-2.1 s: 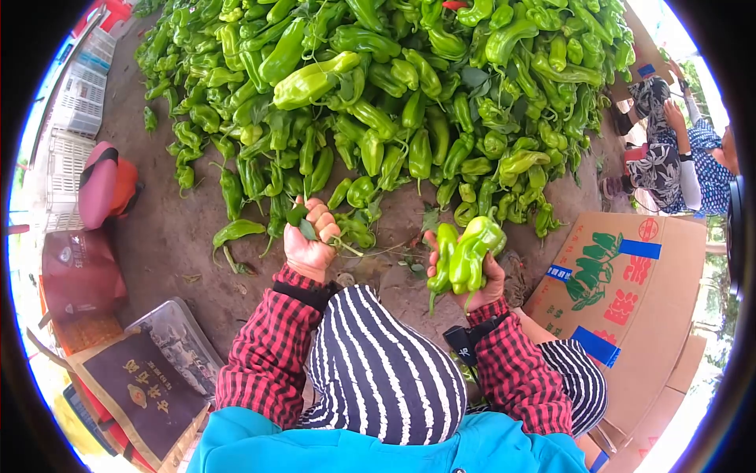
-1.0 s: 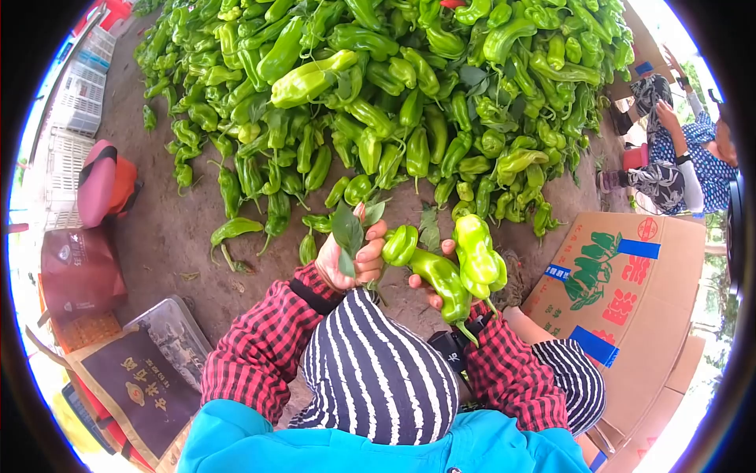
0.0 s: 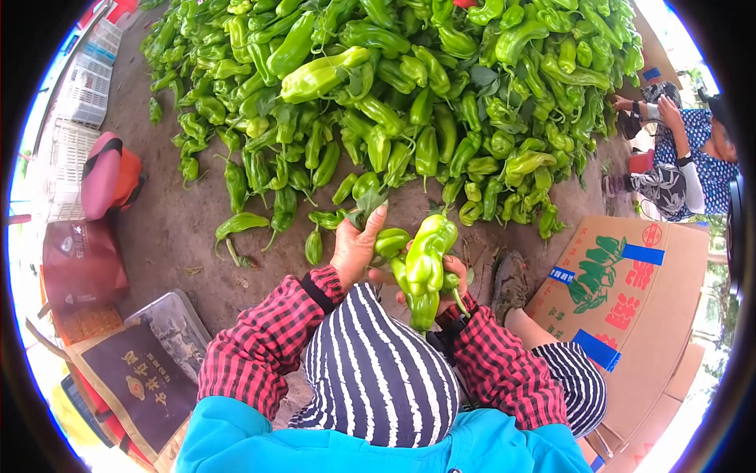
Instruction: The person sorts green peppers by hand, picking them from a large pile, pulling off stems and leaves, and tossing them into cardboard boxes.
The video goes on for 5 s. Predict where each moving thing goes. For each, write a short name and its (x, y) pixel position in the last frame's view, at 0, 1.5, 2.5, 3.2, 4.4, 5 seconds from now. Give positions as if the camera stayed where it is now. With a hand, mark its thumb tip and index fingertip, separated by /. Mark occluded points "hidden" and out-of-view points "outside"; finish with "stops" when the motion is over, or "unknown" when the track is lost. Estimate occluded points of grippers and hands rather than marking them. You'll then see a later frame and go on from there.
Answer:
bunch of green peppers: (423, 265) (475, 275) (455, 287) (496, 283) hidden (653, 401)
leafy pepper sprig: (366, 206) (299, 307) (299, 307) (299, 307) hidden hidden
large green pepper with yellowed tip: (283, 209) (283, 209) (283, 209) (286, 214) (197, 157) (656, 390)
small green pepper: (314, 246) (314, 246) (314, 246) (280, 261) (340, 377) outside
left hand: (382, 208)/(385, 213) (271, 295)/(260, 279) (319, 256)/(303, 241) (280, 249)/(282, 246) (301, 331)/(339, 287) (607, 461)/(597, 453)
right hand: (455, 256)/(410, 243) (485, 255)/(474, 261) (498, 282)/(450, 262) (544, 279)/(482, 246) unknown

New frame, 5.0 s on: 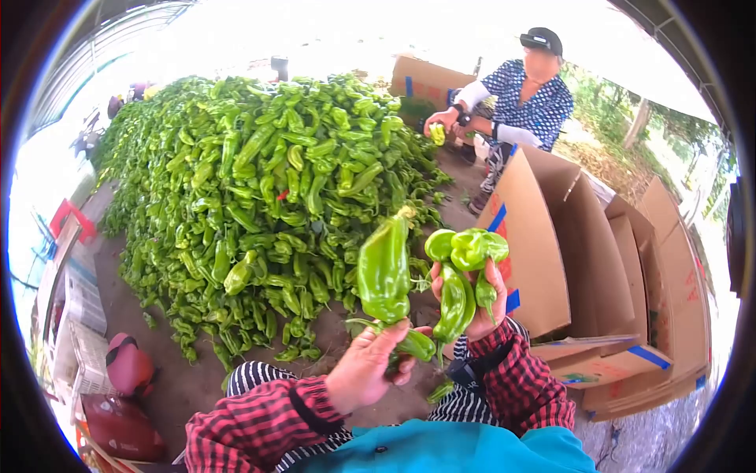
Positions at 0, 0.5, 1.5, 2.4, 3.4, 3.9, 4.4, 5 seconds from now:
bunch of green peppers: (464, 272) (464, 277) (490, 285) hidden hidden hidden hidden hidden
large green pepper with yellowed tip: (385, 267) (360, 273) (384, 262) (426, 299) (531, 350) (641, 312) hidden hidden
small green pepper: (413, 344) (400, 326) (396, 329) (405, 351) (421, 355) (435, 337) (434, 318) (460, 348)
left hand: (400, 320)/(409, 327) (384, 309)/(393, 311) (396, 316)/(397, 313) (415, 349)/(419, 337) (423, 344)/(425, 344) (426, 314)/(433, 331) (423, 298)/(428, 314) (449, 319)/(456, 352)
right hand: (496, 260)/(462, 243) (494, 263)/(467, 248) (533, 271)/(502, 246) (451, 333)/(442, 303) (518, 366)/(543, 337) (631, 366)/(655, 359) (594, 471)/(596, 471) (477, 421)/(474, 407)

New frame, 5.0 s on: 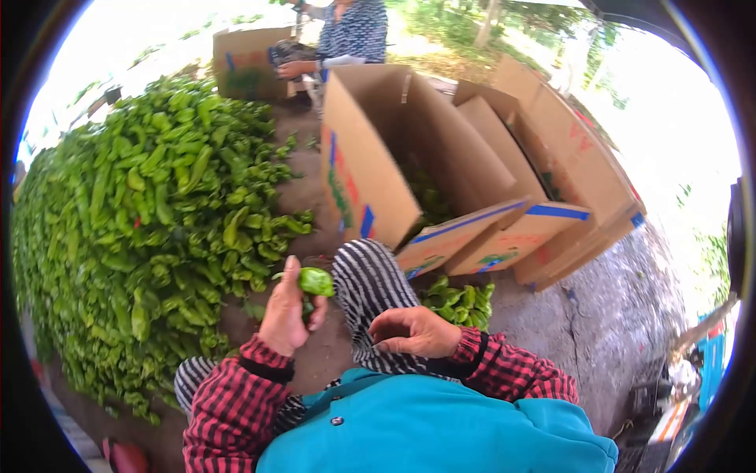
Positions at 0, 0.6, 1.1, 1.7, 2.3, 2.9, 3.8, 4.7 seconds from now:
small green pepper: (314, 281) (359, 289) (438, 184) hidden hidden hidden hidden hidden
small withered pepper scrap: (307, 307) (295, 333) (293, 319) (305, 346) (159, 368) hidden hidden hidden
curved light green pepper: hidden hidden hidden hidden (202, 377) (202, 377) (202, 377) (226, 350)
long dark green pepper: hidden hidden hidden hidden (181, 364) (181, 364) (181, 364) (223, 367)
left hand: (289, 258)/(317, 288) (293, 287)/(317, 310) (245, 283)/(282, 292) (301, 343)/(297, 330) (148, 368)/(159, 364) (270, 428)/(264, 428) (191, 365)/(180, 369) (229, 376)/(212, 371)
right hand: (381, 347)/(373, 334) (372, 286)/(359, 277) (470, 194)/(486, 159) (547, 193)/(526, 160) (285, 95)/(270, 107) (255, 231)/(254, 231) (260, 231)/(260, 231) (265, 245)/(262, 248)

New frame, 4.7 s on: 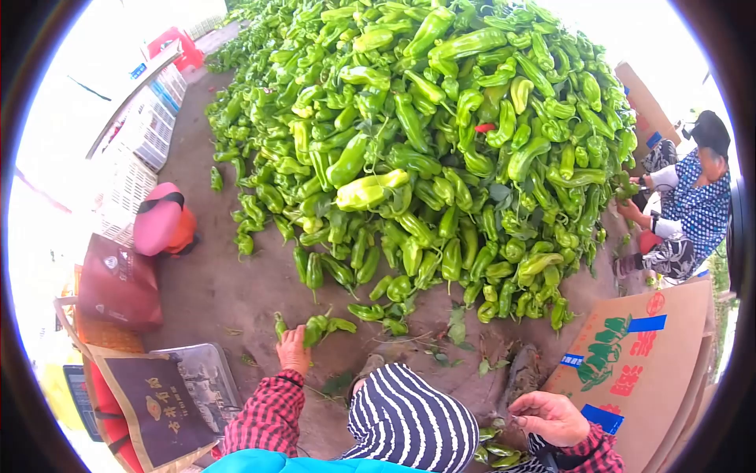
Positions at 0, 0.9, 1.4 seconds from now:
curved light green pepper: (338, 325) (465, 347) (476, 356)
long dark green pepper: (314, 330) (504, 310) (568, 330)
left hand: (307, 347)/(300, 326) (491, 304)/(511, 314) (487, 316)/(507, 346)
right hand: (520, 421)/(513, 410) (551, 362)/(542, 360) (572, 339)/(585, 318)

